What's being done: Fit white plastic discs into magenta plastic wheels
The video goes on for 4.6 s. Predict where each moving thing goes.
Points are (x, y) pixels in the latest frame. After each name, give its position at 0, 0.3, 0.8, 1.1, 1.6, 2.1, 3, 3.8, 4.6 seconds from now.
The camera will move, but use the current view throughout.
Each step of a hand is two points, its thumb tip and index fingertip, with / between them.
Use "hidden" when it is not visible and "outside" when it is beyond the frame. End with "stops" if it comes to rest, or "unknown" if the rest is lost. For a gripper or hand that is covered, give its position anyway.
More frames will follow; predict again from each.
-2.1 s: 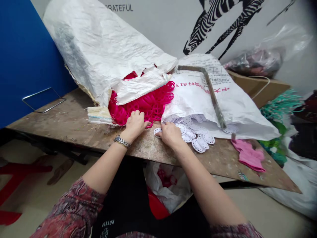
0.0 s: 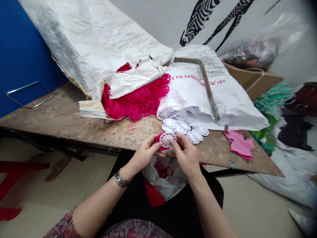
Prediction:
magenta plastic wheel: (160, 141) (167, 139) (169, 145) (169, 145) (173, 153) hidden hidden hidden hidden
white plastic disc: (168, 139) (168, 143) (168, 151) (169, 150) (172, 160) hidden hidden hidden hidden
white plastic disc: hidden hidden hidden hidden hidden hidden hidden (192, 136) (176, 139)
left hand: (164, 143)/(165, 140) (165, 144)/(167, 141) (167, 145)/(168, 150) (169, 149)/(171, 147) (175, 162)/(177, 154) (140, 120)/(140, 108) (157, 130)/(164, 133) (163, 134)/(162, 134) (166, 137)/(167, 136)
right hand: (171, 140)/(171, 137) (171, 143)/(169, 138) (171, 147)/(170, 149) (171, 146)/(171, 148) (176, 153)/(174, 157) (176, 167)/(176, 163) (174, 141)/(174, 132) (193, 135)/(195, 133) (183, 137)/(184, 140)

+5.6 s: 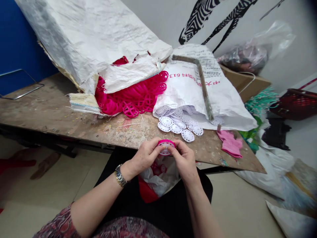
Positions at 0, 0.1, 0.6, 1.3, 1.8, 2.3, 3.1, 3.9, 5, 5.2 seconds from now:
magenta plastic wheel: (166, 142) (166, 143) (166, 143) (169, 165) hidden hidden hidden hidden hidden hidden
white plastic disc: (165, 148) (165, 148) (166, 147) (169, 168) hidden hidden hidden hidden hidden hidden
magenta plastic wheel: hidden hidden hidden hidden hidden hidden hidden (151, 131) (163, 142) (163, 145)
white plastic disc: hidden hidden hidden hidden (187, 135) (185, 138) (171, 144) (170, 141) (163, 148) (163, 151)
left hand: (165, 145)/(166, 148) (165, 145)/(166, 148) (167, 151)/(169, 143) (163, 149)/(165, 139) (158, 142)/(161, 138) (167, 139)/(169, 139) (145, 124)/(146, 116) (150, 136)/(155, 117) (162, 147)/(165, 142) (163, 147)/(166, 147)
right hand: (168, 146)/(167, 147) (167, 146)/(167, 148) (168, 146)/(167, 146) (176, 162)/(176, 157) (186, 136)/(190, 132) (191, 139)/(185, 132) (172, 144)/(171, 145) (171, 140)/(171, 140) (165, 143)/(165, 140) (165, 146)/(164, 145)

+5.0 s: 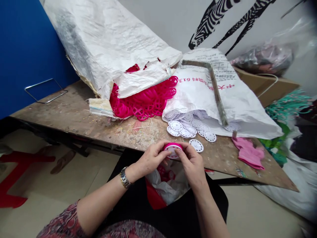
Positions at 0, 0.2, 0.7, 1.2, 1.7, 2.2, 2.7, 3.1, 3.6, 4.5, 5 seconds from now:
magenta plastic wheel: (173, 146) (173, 149) (176, 149) (176, 149) (177, 172) hidden hidden hidden hidden hidden hidden
white plastic disc: (173, 152) (173, 155) (175, 154) (176, 153) (177, 177) hidden hidden hidden hidden hidden hidden
magenta plastic wheel: hidden hidden hidden hidden hidden hidden hidden (156, 124) (166, 138) (169, 149) (174, 148)
white plastic disc: (196, 145) (196, 145) (196, 145) (196, 145) (196, 145) (195, 145) (198, 142) (198, 147) (189, 147) (179, 148) (175, 153)
left hand: (172, 151)/(175, 147) (173, 152)/(176, 151) (175, 156)/(177, 150) (175, 156)/(177, 149) (168, 151)/(170, 144) (157, 134)/(160, 128) (145, 119)/(145, 120) (155, 127)/(155, 129) (162, 144)/(165, 145) (172, 149)/(174, 144) (173, 152)/(176, 149)
right hand: (175, 147)/(174, 144) (175, 150)/(174, 149) (178, 149)/(178, 149) (178, 154)/(177, 151) (185, 174)/(184, 165) (193, 148)/(195, 141) (200, 145)/(199, 142) (198, 146)/(198, 148) (192, 145)/(190, 145) (181, 145)/(180, 145) (176, 151)/(175, 149)

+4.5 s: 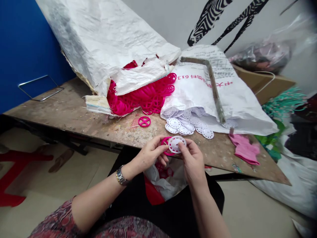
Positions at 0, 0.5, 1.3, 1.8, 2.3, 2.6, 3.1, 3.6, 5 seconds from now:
magenta plastic wheel: (167, 146) (172, 144) (173, 146) (176, 151) (178, 168) hidden hidden hidden hidden
white plastic disc: (177, 144) (172, 150) (173, 151) (176, 156) (177, 171) hidden hidden hidden hidden
magenta plastic wheel: (144, 122) (144, 122) (144, 122) (144, 122) (145, 121) (146, 121) (169, 141) (169, 139) (165, 138)
left hand: (170, 146)/(172, 141) (171, 149)/(174, 146) (173, 155)/(175, 145) (173, 159)/(178, 146) (157, 131)/(156, 121) (149, 125)/(146, 115) (171, 150)/(171, 127) (169, 139)/(171, 134) (169, 138)/(170, 133)
right hand: (178, 142)/(178, 141) (174, 148)/(173, 146) (175, 151)/(174, 147) (175, 155)/(176, 151) (177, 171)/(177, 167) (175, 174)/(172, 166) (178, 144)/(176, 140) (176, 136)/(174, 137) (175, 135)/(176, 137)

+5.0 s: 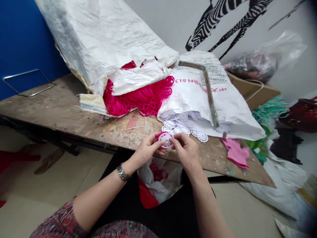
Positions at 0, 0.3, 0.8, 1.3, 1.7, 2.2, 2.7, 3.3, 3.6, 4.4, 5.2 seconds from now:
magenta plastic wheel: (161, 141) (167, 139) (169, 146) (172, 144) (173, 147) (179, 159) hidden hidden hidden hidden hidden
white plastic disc: (166, 140) (168, 143) (168, 152) (171, 148) (171, 151) (177, 163) hidden hidden hidden hidden hidden
white plastic disc: hidden hidden hidden hidden hidden hidden hidden hidden hidden (176, 142) (167, 142)
left hand: (165, 141)/(166, 136) (166, 144)/(168, 140) (168, 147)/(170, 150) (170, 152)/(173, 144) (171, 153)/(172, 148) (174, 158)/(177, 148) (162, 140)/(164, 136) (162, 140)/(166, 137) (160, 135)/(163, 132) (152, 112)/(151, 114) (164, 142)/(164, 141)
right hand: (171, 138)/(172, 140) (171, 141)/(172, 137) (170, 147)/(169, 148) (174, 147)/(174, 144) (174, 152)/(173, 148) (178, 165)/(178, 156) (184, 164)/(181, 159) (181, 123)/(181, 123) (185, 121)/(184, 123) (181, 140)/(181, 144) (170, 142)/(175, 139)

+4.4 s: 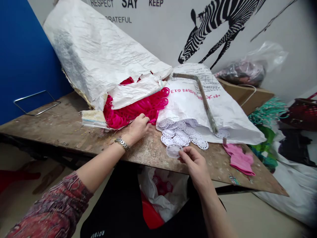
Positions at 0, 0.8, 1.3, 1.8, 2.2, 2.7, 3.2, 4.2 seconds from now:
magenta plastic wheel: hidden (161, 152) (167, 153) (168, 155) (169, 155) (186, 177) hidden hidden
white plastic disc: (174, 151) (166, 152) (166, 158) (168, 162) (169, 160) (185, 180) hidden hidden
left hand: (150, 123)/(149, 125) (162, 152)/(162, 152) (166, 157)/(170, 157) (168, 160)/(170, 160) (169, 164)/(171, 156) (165, 158)/(167, 150) (145, 121)/(144, 120) (156, 155)/(161, 152)
right hand: (179, 150)/(181, 154) (169, 153)/(173, 149) (169, 157)/(169, 155) (170, 156)/(169, 157) (171, 162)/(170, 155) (188, 179)/(186, 174) (184, 188)/(181, 179) (164, 143)/(165, 142)

